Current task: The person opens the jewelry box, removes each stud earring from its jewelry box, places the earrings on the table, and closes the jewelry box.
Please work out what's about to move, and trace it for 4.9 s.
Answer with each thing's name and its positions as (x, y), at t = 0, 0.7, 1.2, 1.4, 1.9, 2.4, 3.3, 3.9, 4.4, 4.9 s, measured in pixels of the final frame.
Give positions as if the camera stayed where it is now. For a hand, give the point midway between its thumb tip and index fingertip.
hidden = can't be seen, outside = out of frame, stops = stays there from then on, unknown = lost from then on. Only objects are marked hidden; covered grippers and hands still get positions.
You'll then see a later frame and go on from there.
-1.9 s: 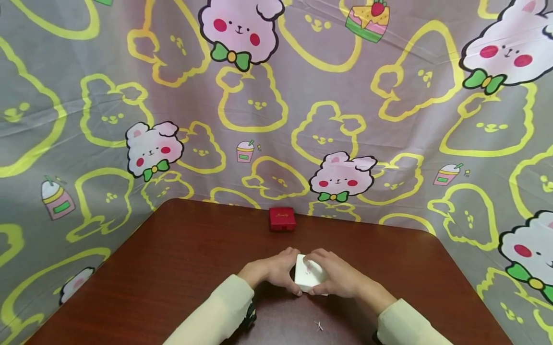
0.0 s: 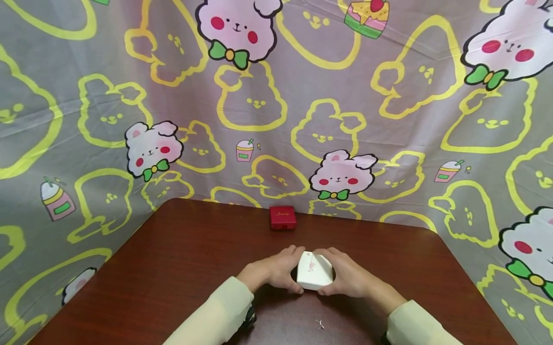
white jewelry box lid: (314, 269) (319, 262) (324, 256) (327, 252) (338, 239) (344, 231) (354, 227) stops
white jewelry box base: (314, 287) (317, 280) (322, 274) (325, 269) (335, 255) (340, 242) (349, 236) stops
left hand: (305, 272) (303, 264) (303, 270) (301, 268) (291, 255) (291, 237) (290, 218) (289, 220) stops
right hand: (314, 274) (319, 267) (326, 261) (329, 257) (340, 245) (347, 234) (359, 233) (364, 234) stops

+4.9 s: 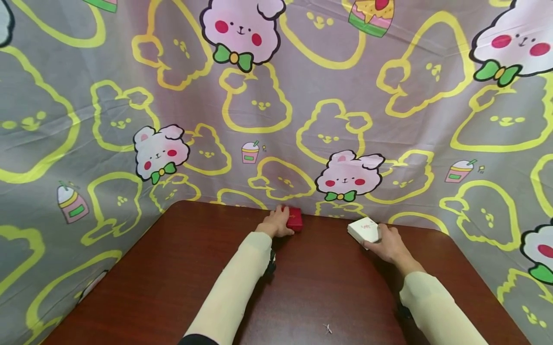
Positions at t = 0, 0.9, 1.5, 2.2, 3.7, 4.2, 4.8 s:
white jewelry box base: (358, 238) (360, 239) (369, 244) stops
red jewelry box lid: (294, 217) (295, 218) (296, 220) (309, 234) (319, 258) (316, 258) (320, 263)
red jewelry box base: (295, 228) (296, 230) (296, 232) (310, 250) (319, 273) (315, 274) (319, 280)
right hand: (373, 237) (372, 229) (349, 231) (327, 242) (316, 259) (319, 262) (320, 267)

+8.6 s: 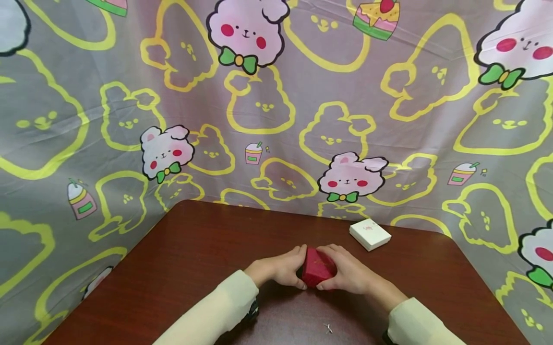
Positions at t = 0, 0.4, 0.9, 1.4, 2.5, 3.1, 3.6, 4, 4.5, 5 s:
red jewelry box lid: (319, 265) (321, 265) (320, 264) (325, 262) (339, 261) (346, 259) (352, 257) (356, 256) stops
red jewelry box base: (312, 283) (312, 282) (311, 282) (315, 280) (317, 272) stops
right hand: (315, 269) (317, 269) (316, 268) (321, 266) (337, 266) (344, 264) (351, 261) (355, 260) stops

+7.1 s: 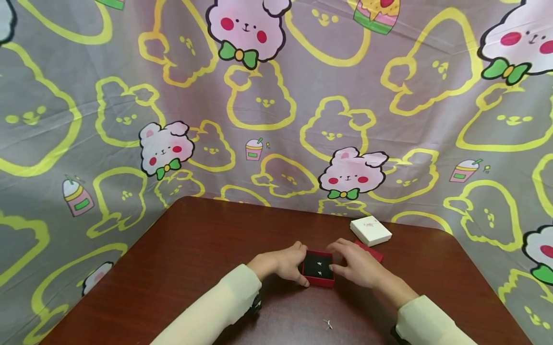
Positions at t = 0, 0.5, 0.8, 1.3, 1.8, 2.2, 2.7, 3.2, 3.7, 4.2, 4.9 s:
right hand: (328, 260) (324, 261) (324, 264) (320, 265) (321, 268) (320, 268) (320, 269) (321, 269) (324, 265) stops

